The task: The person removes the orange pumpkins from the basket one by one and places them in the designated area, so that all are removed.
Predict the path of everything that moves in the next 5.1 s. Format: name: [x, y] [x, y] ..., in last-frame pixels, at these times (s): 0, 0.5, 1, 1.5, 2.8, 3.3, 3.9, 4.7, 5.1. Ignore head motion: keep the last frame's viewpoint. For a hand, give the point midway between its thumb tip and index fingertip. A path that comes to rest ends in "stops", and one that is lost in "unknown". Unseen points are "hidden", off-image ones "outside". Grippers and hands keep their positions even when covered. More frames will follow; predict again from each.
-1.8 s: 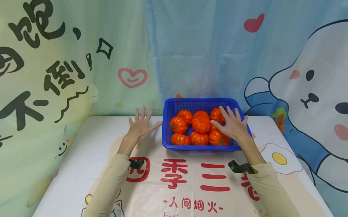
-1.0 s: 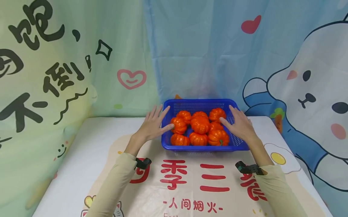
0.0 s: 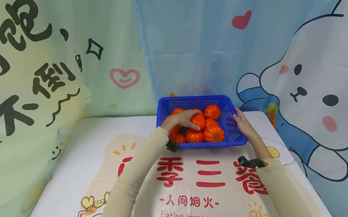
small orange pumpkin: [197, 121] [194, 115] [141, 109] [133, 118] [116, 120] [113, 122] [105, 121] [104, 124] [105, 125]
left hand: [205, 120] [200, 114] [150, 109] [140, 115] [125, 117] [120, 118] [111, 118] [111, 123] [111, 125]

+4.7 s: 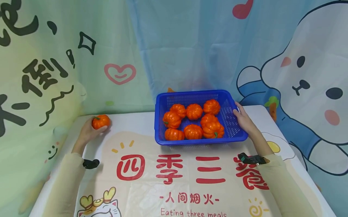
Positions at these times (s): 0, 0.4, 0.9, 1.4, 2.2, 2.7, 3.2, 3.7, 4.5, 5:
small orange pumpkin: [214, 130] [214, 130] [214, 130] [214, 130] [214, 130] [214, 130] [214, 130] [215, 131] [199, 115] [156, 129]
left hand: [108, 121] [108, 122] [108, 120] [139, 116] [180, 122] [218, 128] [218, 129] [218, 130] [199, 113] [155, 127]

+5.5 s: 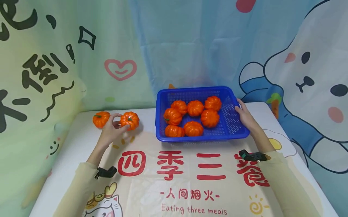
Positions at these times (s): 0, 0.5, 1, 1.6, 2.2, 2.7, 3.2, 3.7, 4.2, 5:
left hand: [132, 120] [128, 113] [127, 115] [135, 119] [153, 128] [160, 131] [177, 123] [201, 100] [203, 99] [203, 105]

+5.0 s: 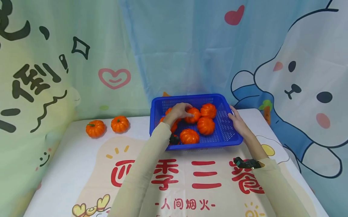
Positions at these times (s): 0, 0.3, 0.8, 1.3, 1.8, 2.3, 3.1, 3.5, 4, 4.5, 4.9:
small orange pumpkin: [192, 115] [193, 115] [194, 117] [195, 118] [198, 111] [184, 138] [152, 154] [130, 133] [130, 131] stops
left hand: [197, 112] [199, 113] [200, 115] [202, 115] [204, 109] [191, 136] [158, 151] [138, 131] [140, 127] stops

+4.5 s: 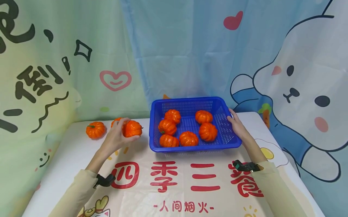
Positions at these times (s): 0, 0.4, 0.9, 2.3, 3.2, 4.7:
small orange pumpkin: [132, 130] [132, 131] [134, 133] [141, 126] stops
left hand: [140, 127] [140, 126] [142, 128] [148, 125] [150, 144] [182, 112]

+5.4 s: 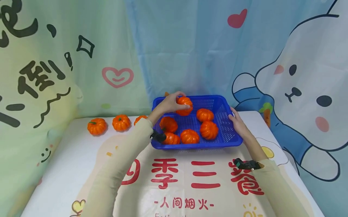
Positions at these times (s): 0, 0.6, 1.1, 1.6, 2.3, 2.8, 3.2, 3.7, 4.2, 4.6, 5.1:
small orange pumpkin: [183, 105] [167, 134] [151, 142] [139, 140] [126, 142] [111, 142] [93, 144] stops
left hand: [191, 104] [173, 131] [157, 137] [146, 137] [132, 139] [114, 142] [98, 143] [98, 145] [95, 144] [118, 148] [142, 163]

